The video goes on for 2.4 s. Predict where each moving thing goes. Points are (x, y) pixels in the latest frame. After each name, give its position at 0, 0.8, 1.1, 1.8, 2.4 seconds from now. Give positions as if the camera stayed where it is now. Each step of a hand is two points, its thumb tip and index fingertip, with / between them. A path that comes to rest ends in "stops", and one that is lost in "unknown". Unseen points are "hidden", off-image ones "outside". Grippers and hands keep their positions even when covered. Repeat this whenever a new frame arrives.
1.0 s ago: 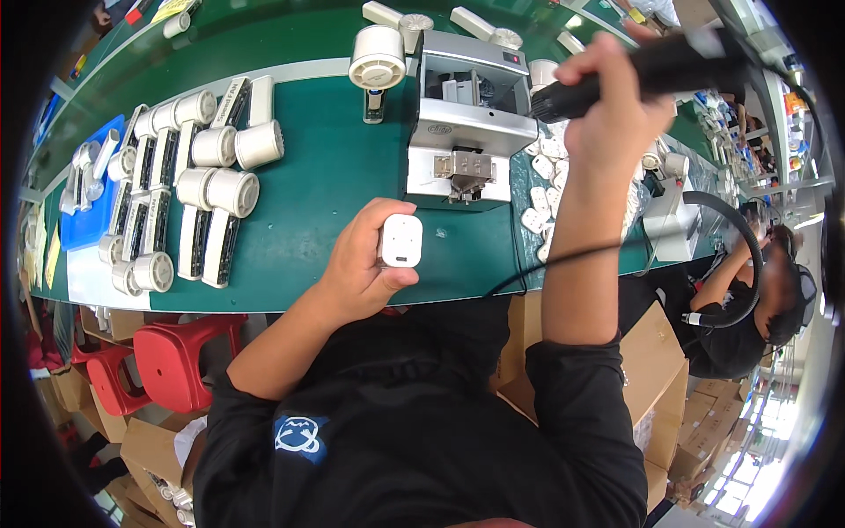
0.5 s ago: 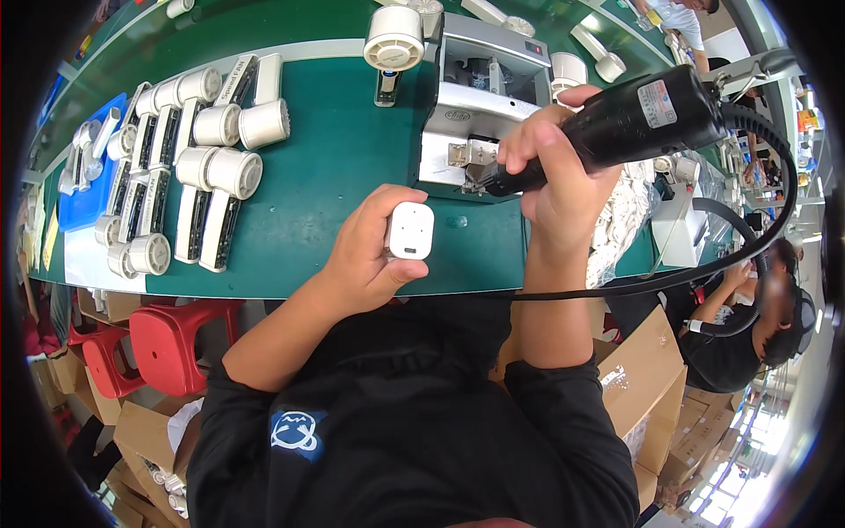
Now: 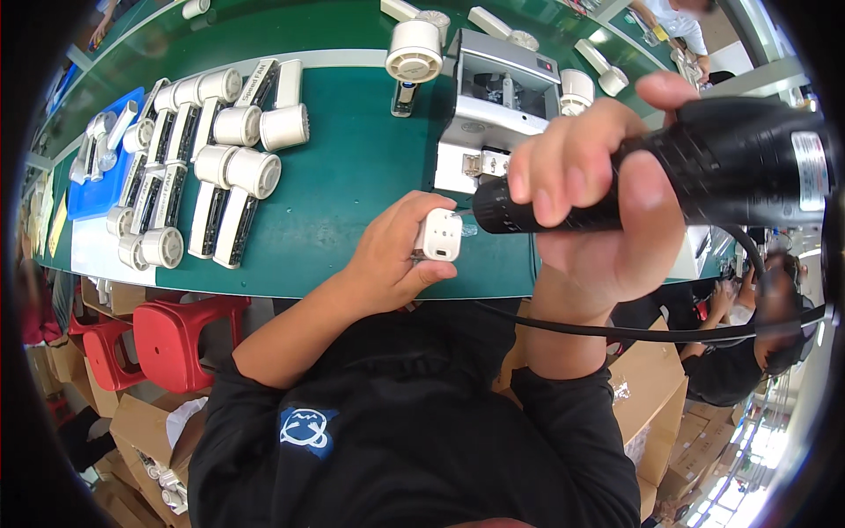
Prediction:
black corded electric screwdriver: (660, 178) (649, 186) (650, 181) (686, 177) (690, 187)
white handheld fan: (438, 235) (445, 237) (445, 239) outside outside
left hand: (461, 277)/(450, 205) (467, 281)/(455, 207) (466, 278)/(456, 209) outside/(236, 16) (337, 6)/outside
right hand: (669, 188)/(660, 65) (663, 220)/(658, 86) (634, 200)/(638, 89) (696, 192)/(719, 135) (676, 193)/(706, 159)

